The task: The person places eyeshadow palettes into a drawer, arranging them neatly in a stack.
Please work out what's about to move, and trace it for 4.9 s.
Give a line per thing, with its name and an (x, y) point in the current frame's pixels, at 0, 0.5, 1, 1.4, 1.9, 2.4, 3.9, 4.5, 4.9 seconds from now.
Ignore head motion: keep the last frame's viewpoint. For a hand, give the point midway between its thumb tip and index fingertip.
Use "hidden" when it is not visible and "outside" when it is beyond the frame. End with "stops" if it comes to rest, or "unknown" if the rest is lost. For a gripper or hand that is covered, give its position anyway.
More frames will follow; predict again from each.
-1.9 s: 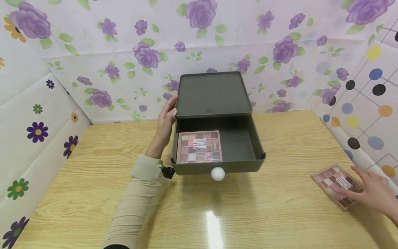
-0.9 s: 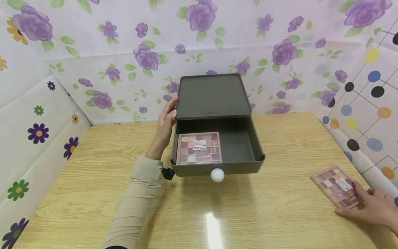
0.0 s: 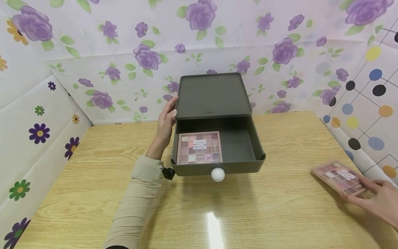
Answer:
pink eyeshadow palette: (340, 180) (344, 170) (347, 162) (345, 155) (341, 147) (332, 143) (271, 133) (243, 136) (229, 137)
right hand: (347, 181) (351, 175) (354, 167) (354, 159) (349, 151) (338, 149) (283, 141) (255, 141) (241, 141)

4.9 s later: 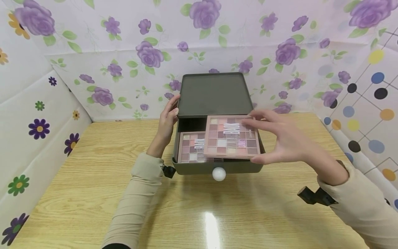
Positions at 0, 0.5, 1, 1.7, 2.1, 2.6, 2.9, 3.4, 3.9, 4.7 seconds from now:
pink eyeshadow palette: (232, 137) (214, 138) (204, 141) (200, 144) stops
right hand: (243, 141) (227, 140) (215, 142) (213, 146) (214, 146) (220, 142) (227, 148) (225, 168) (218, 177) (216, 171)

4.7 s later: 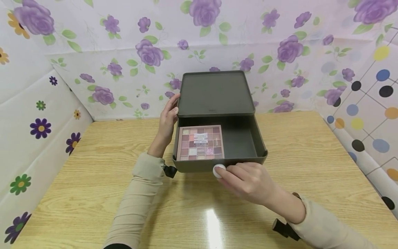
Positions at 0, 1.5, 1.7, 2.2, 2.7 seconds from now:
dark green drawer with white knob: (220, 144) (217, 130) (216, 128) (216, 125) (216, 122)
right hand: (216, 171) (211, 145) (210, 140) (211, 133) (211, 129)

